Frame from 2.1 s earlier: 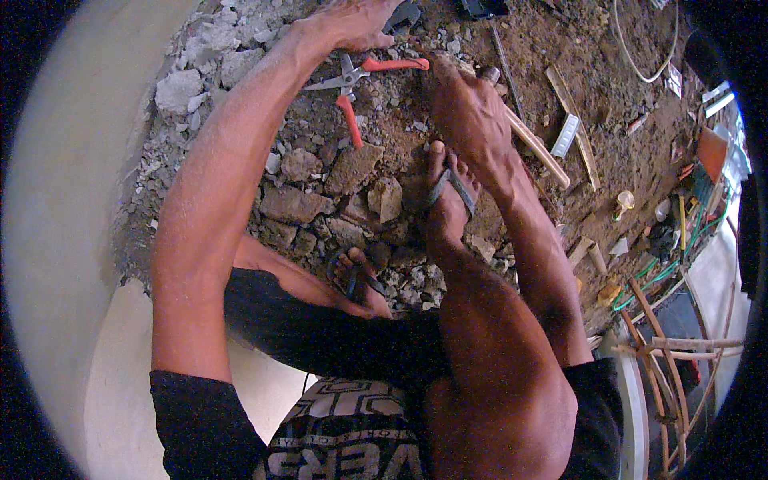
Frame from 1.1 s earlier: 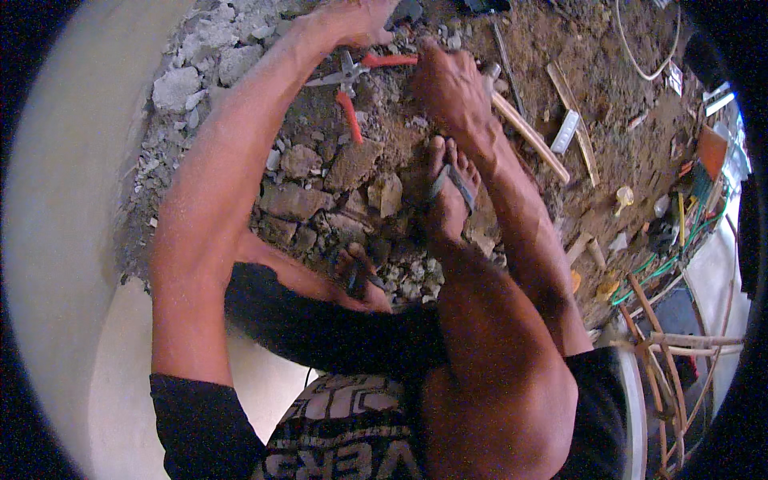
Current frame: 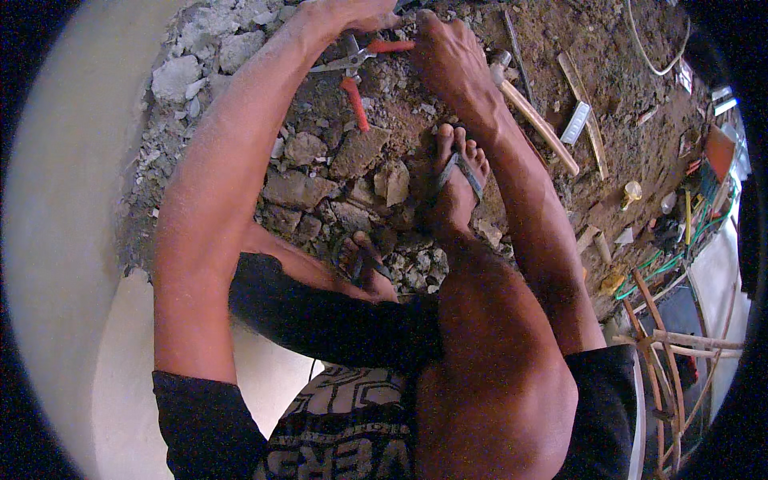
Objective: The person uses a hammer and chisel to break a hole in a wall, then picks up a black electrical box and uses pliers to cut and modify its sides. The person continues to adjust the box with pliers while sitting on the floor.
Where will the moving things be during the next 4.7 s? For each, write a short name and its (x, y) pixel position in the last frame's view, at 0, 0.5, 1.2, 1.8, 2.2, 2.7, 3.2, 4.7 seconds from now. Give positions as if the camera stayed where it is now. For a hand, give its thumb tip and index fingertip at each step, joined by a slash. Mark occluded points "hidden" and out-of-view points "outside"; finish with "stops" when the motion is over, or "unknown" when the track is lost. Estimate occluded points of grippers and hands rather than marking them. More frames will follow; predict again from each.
right hand: (425, 48)/(426, 38) (424, 44)/(425, 35) (425, 55)/(423, 43) (413, 43)/(409, 22) (430, 56)/(432, 46) (424, 54)/(428, 43) (421, 56)/(424, 43) (429, 52)/(435, 33)

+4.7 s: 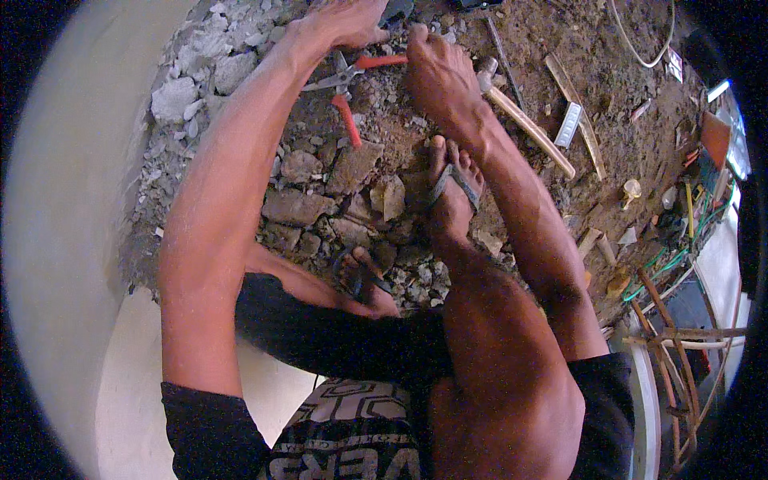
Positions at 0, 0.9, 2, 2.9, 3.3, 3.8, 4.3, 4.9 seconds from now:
black plastic electrical box: (397, 11) (400, 8) (396, 8) (400, 10) (400, 9) (395, 12) (388, 11) (373, 19)
orange hacksaw blade: hidden hidden hidden hidden (510, 107) (509, 107) (520, 109) (486, 74)
left hand: (376, 38)/outside (382, 38)/outside (376, 37)/outside (382, 39)/outside (382, 41)/outside (376, 43)/outside (377, 36)/outside (398, 68)/(383, 1)
right hand: (414, 62)/(418, 44) (427, 63)/(427, 53) (414, 60)/(415, 46) (418, 61)/(416, 50) (425, 67)/(427, 56) (420, 69)/(422, 63) (443, 91)/(440, 77) (484, 117)/(475, 95)

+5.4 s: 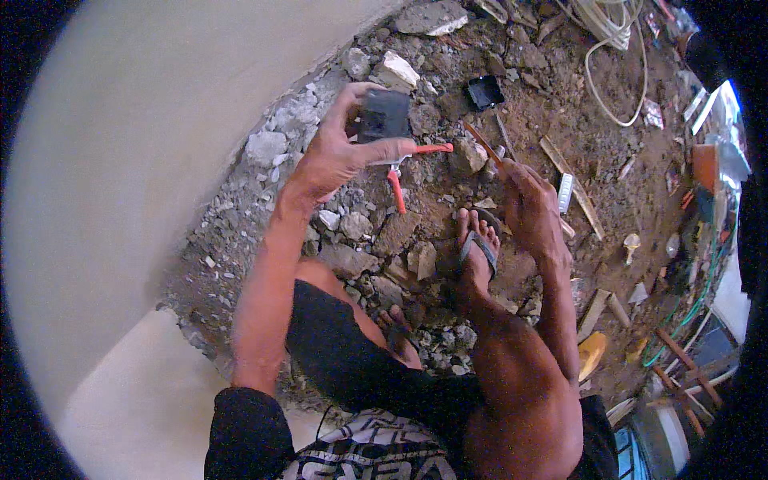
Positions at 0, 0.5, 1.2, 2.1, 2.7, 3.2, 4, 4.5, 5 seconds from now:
black plastic electrical box: (383, 116) (336, 113) (345, 130) (337, 128) (332, 132) (325, 125) (335, 124) (337, 126) (335, 131)
red-handled snips (cutting pliers): (396, 167) (396, 167) (396, 167) (401, 155) (443, 163) (408, 147) (404, 132) (407, 127) (409, 127)
orange hacksaw blade: (490, 150) (482, 129) (491, 133) stops
left hand: (411, 148)/(387, 101) (295, 87)/(340, 83) (327, 120)/(335, 106) (322, 120)/(326, 99) (332, 132)/(324, 105) (322, 112)/(309, 102) (338, 113)/(305, 105) (340, 125)/(323, 104) (321, 115)/(321, 108)
right hand: (510, 180)/(503, 164) (494, 151)/(494, 146) (438, 155)/(445, 124) (405, 177)/(419, 145) (438, 176)/(445, 168) (426, 173)/(441, 140) (423, 156)/(446, 123) (435, 148)/(452, 123) (431, 153)/(447, 121)

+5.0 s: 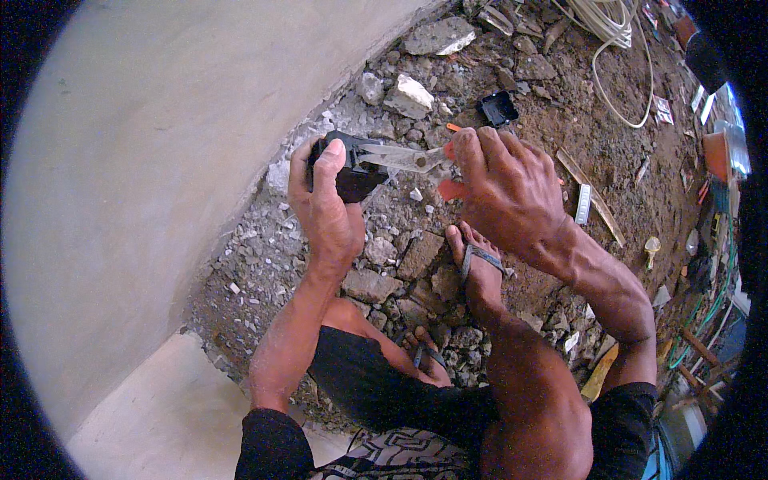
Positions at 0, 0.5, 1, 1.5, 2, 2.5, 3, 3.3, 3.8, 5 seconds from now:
black plastic electrical box: (352, 166) (338, 163) (335, 162) (337, 164) (326, 163) (325, 164) (335, 161) (343, 162) (366, 169) (413, 160)
red-handled snips (cutting pliers): (425, 161) (436, 157) (416, 171) (427, 157) (410, 172) (409, 168) (430, 152) (468, 162) (456, 177) (522, 185)
orange hacksaw blade: (454, 127) (454, 127) (454, 127) (454, 127) (454, 127) (454, 127) (454, 127) (454, 127) (454, 127) (475, 134)
left hand: (337, 151)/(336, 143) (330, 152)/(321, 140) (338, 147)/(317, 143) (327, 151)/(312, 141) (332, 151)/(306, 142) (341, 151)/(308, 142) (326, 147)/(311, 138) (312, 143)/(314, 137) (338, 129)/(352, 142) (427, 175)/(417, 141)
right hand: (448, 183)/(462, 150) (462, 185)/(474, 151) (441, 193)/(462, 162) (454, 183)/(465, 155) (438, 197)/(457, 164) (431, 200)/(457, 159) (459, 174)/(469, 146) (490, 182)/(494, 161) (473, 198)/(488, 168) (490, 159)/(486, 142)

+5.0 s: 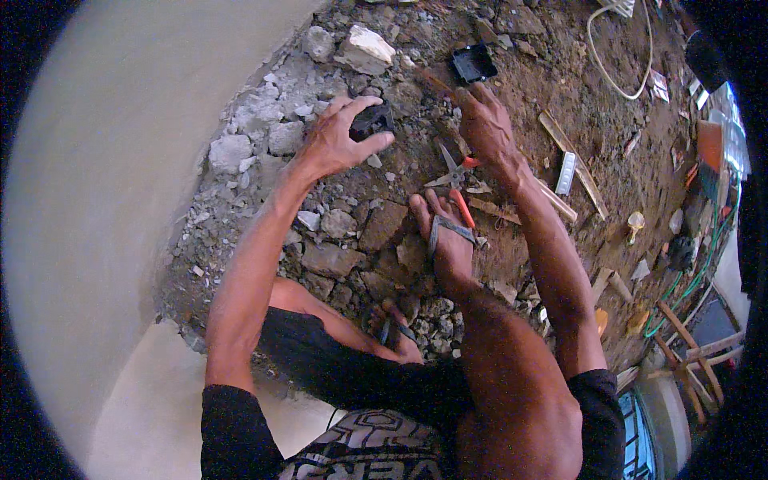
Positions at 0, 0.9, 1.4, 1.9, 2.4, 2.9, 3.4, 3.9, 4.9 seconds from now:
black plastic electrical box: (371, 121) (377, 113) (384, 108) (383, 109) (389, 107) (395, 112) (394, 111) (384, 110) (391, 109)
orange hacksaw blade: (445, 90) (406, 124) (412, 117) (409, 117) (407, 113) (407, 114) (417, 117) (408, 113) (405, 112)
left hand: (387, 138)/(376, 99) (388, 131)/(379, 92) (392, 128)/(391, 89) (389, 126)/(397, 90) (394, 129)/(397, 92) (400, 131)/(402, 93) (397, 135)/(399, 97) (389, 127)/(390, 93) (399, 128)/(392, 92)
right hand: (462, 118)/(459, 99) (423, 154)/(426, 139) (429, 151)/(430, 145) (426, 147)/(427, 140) (420, 140)/(412, 127) (425, 134)/(408, 118) (436, 127)/(431, 128) (427, 145)/(420, 135) (420, 139)/(416, 130)

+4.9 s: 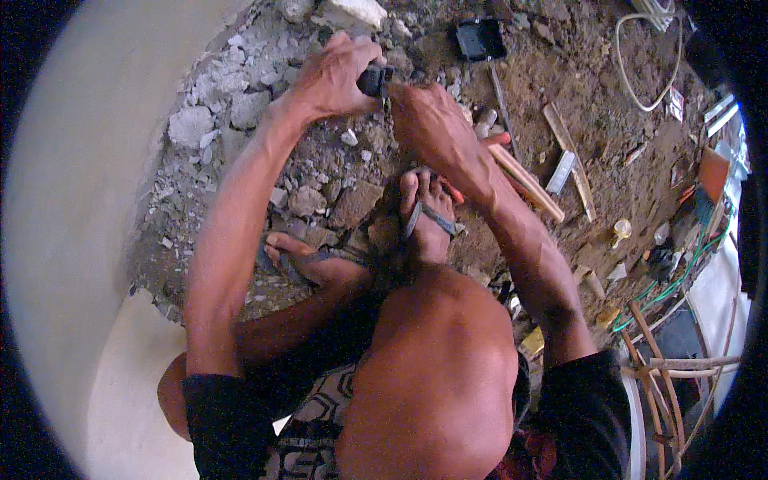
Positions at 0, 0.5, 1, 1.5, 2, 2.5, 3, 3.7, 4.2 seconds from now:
orange hacksaw blade: (391, 89) (393, 87) (402, 94) (399, 99) (394, 91) (398, 93) (395, 88) (396, 91) (404, 99)
right hand: (404, 120)/(401, 108) (416, 122)/(412, 112) (419, 127)/(415, 117) (420, 125)/(413, 114) (411, 119)/(409, 110) (425, 117)/(402, 94) (410, 119)/(410, 109) (414, 120)/(408, 105) (417, 136)/(418, 123)

